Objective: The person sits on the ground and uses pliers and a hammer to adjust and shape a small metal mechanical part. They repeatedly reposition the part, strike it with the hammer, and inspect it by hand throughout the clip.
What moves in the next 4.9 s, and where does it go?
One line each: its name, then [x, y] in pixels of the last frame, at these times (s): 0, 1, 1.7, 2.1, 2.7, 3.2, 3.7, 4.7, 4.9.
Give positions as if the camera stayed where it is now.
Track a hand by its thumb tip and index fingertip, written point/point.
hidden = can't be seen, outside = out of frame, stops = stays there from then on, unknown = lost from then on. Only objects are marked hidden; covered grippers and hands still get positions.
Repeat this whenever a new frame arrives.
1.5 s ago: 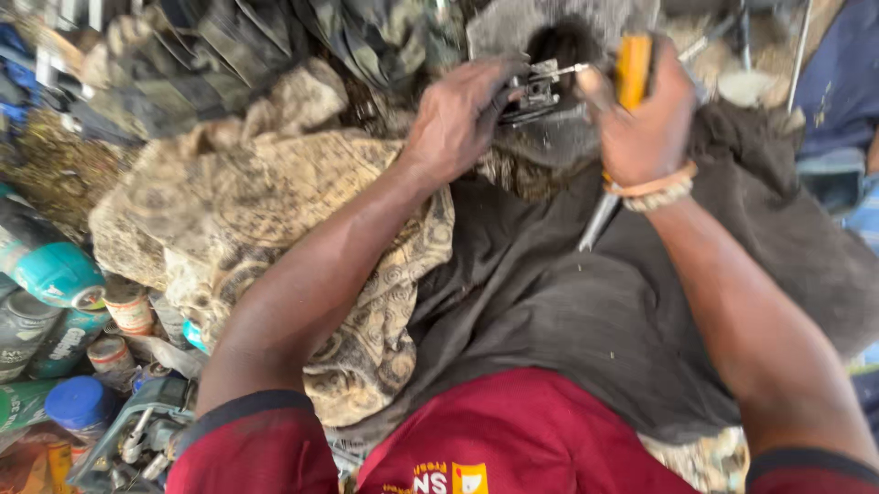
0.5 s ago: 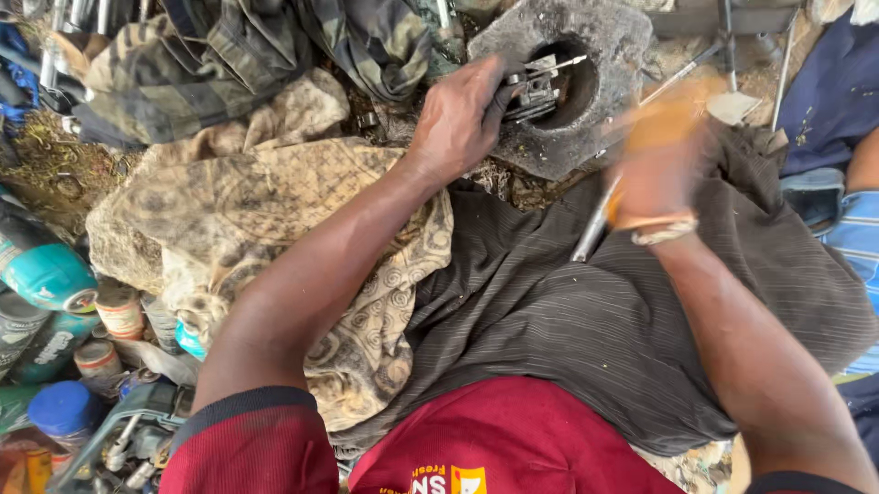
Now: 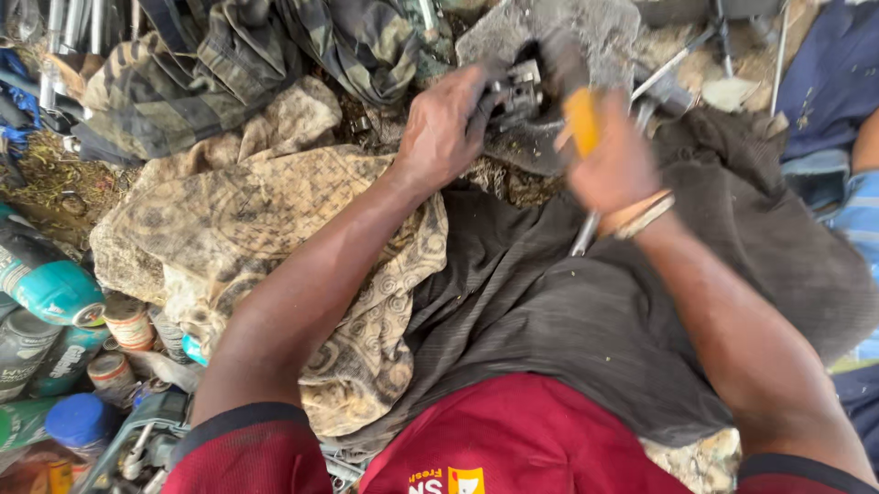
yellow-handled pliers: [578, 103] [662, 50] [622, 130] [613, 126] [738, 121] [799, 39] [720, 89] [718, 150] [718, 150]
small grey metal housing: [511, 93] [504, 93] [500, 89] [496, 94] [496, 97] [513, 87] [525, 86] [570, 78] [561, 88]
round metal disc with stem: hidden hidden hidden hidden hidden hidden hidden [612, 75] [595, 87]
left hand: [493, 94]/[501, 58] [504, 133]/[497, 49] [489, 127]/[507, 42] [489, 129]/[508, 43] [477, 132]/[502, 49] [496, 124]/[520, 43] [510, 128]/[530, 41] [565, 124]/[552, 28] [558, 93]/[551, 31]
right hand: [605, 118]/[635, 65] [636, 77]/[662, 66] [618, 158]/[613, 125] [613, 159]/[610, 122] [730, 148]/[722, 127] [775, 10]/outside [632, 97]/[665, 42] [583, 105]/[613, 50] [562, 130]/[598, 65]

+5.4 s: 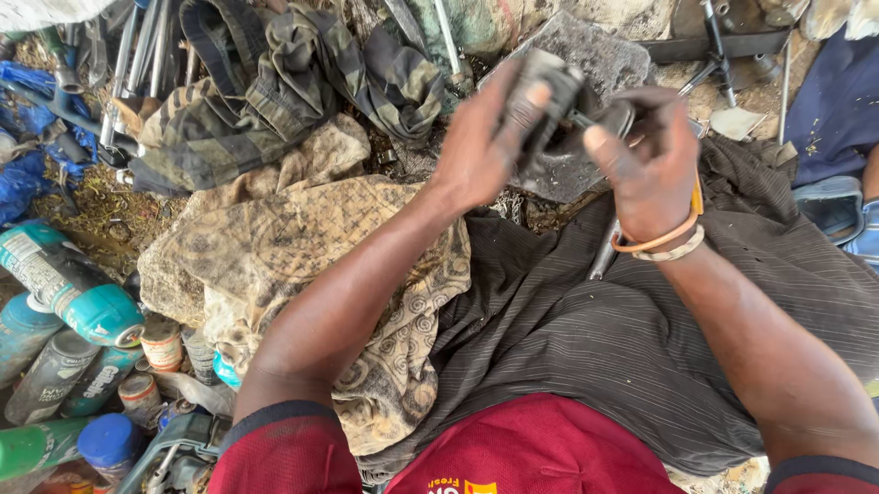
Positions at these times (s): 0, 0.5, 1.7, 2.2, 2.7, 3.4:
small grey metal housing: [543, 103] [535, 105] hidden [528, 49] [641, 158] hidden
left hand: [525, 105]/[527, 56] [522, 86]/[518, 62] [438, 92]/[443, 86] [454, 107]/[453, 104] [446, 120]/[447, 129] [454, 133]/[453, 132]
right hand: [591, 142]/[628, 103] outside outside [570, 14]/[469, 44] [711, 183]/[677, 105] outside

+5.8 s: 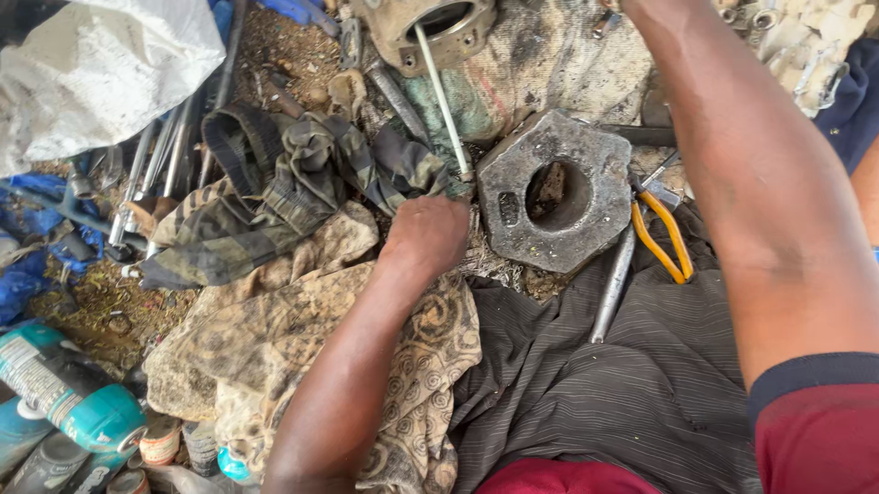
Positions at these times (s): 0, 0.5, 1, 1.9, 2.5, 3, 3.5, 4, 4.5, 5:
small grey metal housing: hidden hidden [603, 15] [511, 217] [502, 224] [498, 234] [497, 231] [498, 222] [503, 219] [495, 239]
left hand: [447, 223]/[445, 224] [454, 229]/[453, 223] [455, 225]/[453, 225] [480, 236]/[452, 184] [478, 213]/[457, 203] [470, 258]/[465, 209] [479, 247]/[459, 207] [478, 222]/[460, 187] [477, 213]/[464, 186] [471, 225]/[459, 180]

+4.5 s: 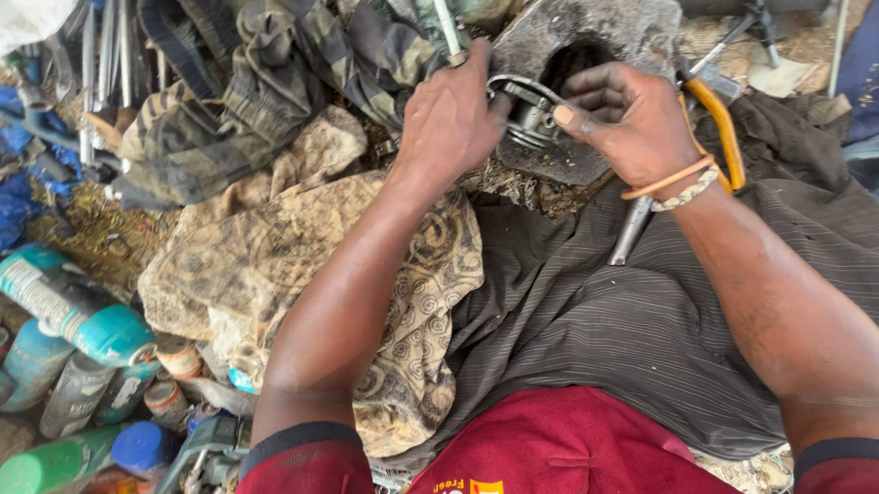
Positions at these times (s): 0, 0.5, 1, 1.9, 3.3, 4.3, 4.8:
yellow-handled pliers: [710, 121] [710, 121] [710, 121] [712, 90] [607, 145] [720, 133] [645, 129]
small grey metal housing: [526, 110] [515, 135] [534, 113] [540, 110] [545, 100] [550, 102] [538, 108]
left hand: [494, 102]/[480, 68] [487, 118]/[474, 60] [521, 116]/[485, 51] [503, 110]/[484, 57] [497, 99]/[481, 33] [489, 102]/[487, 69] [520, 130]/[499, 53]
right hand: [564, 115]/[574, 92] [591, 76]/[584, 26] [304, 87]/[296, 84] [732, 137]/[755, 94] [646, 160]/[638, 133] [676, 158]/[666, 137] [641, 172]/[665, 136]

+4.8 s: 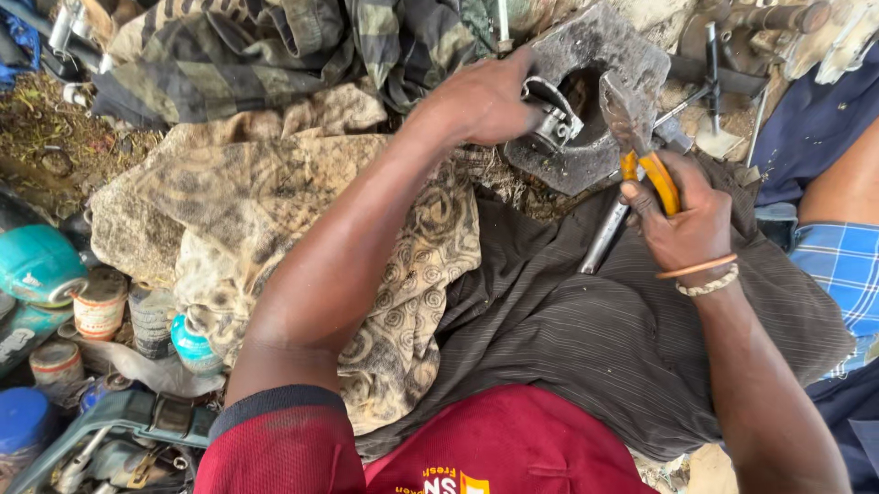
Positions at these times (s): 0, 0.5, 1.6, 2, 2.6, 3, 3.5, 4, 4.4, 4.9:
yellow-handled pliers: [640, 151] [675, 159] [618, 170] [611, 171] [611, 175] [609, 175] [652, 165] [594, 169] [609, 165] [650, 161]
left hand: [536, 131]/[525, 60] [505, 135]/[542, 70] [486, 122]/[531, 67] [530, 125]/[532, 58] [505, 102]/[522, 59] [507, 100]/[520, 57] [505, 101]/[518, 43] [508, 98]/[520, 42] [510, 101]/[519, 50] [509, 105]/[515, 56]
right hand: [628, 189]/[649, 163] [651, 176]/[683, 146] [617, 194]/[631, 174] [613, 199]/[627, 179] [608, 204]/[621, 186] [612, 204]/[625, 182] [632, 180]/[647, 161] [623, 190]/[626, 177] [614, 202]/[623, 182] [616, 213]/[639, 181]

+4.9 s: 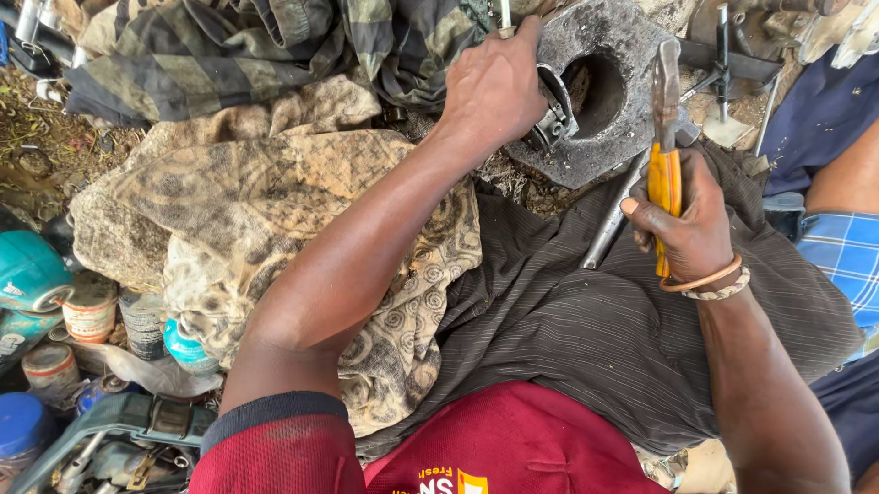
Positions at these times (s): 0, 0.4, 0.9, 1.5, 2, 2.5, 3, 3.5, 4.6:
yellow-handled pliers: [665, 154] [621, 171] [632, 174] [606, 165] [631, 177] [640, 164] [633, 160] [604, 153] [569, 159]
small grey metal housing: [554, 110] [558, 106] [561, 110] [556, 108] [551, 119] [551, 112] [550, 113] [528, 114] [519, 114]
left hand: [516, 90]/[524, 36] [519, 87]/[523, 30] [519, 90]/[520, 18] [523, 89]/[518, 23] [516, 91]/[511, 23] [512, 100]/[506, 23] [521, 101]/[508, 27] [537, 152]/[476, 80] [519, 146]/[487, 59]
right hand: [625, 205]/[650, 172] [628, 211]/[645, 184] [627, 204]/[649, 170] [636, 199]/[638, 170] [631, 195]/[642, 172] [626, 198]/[642, 171] [620, 191]/[638, 161] [597, 184]/[610, 155] [588, 194]/[594, 168]

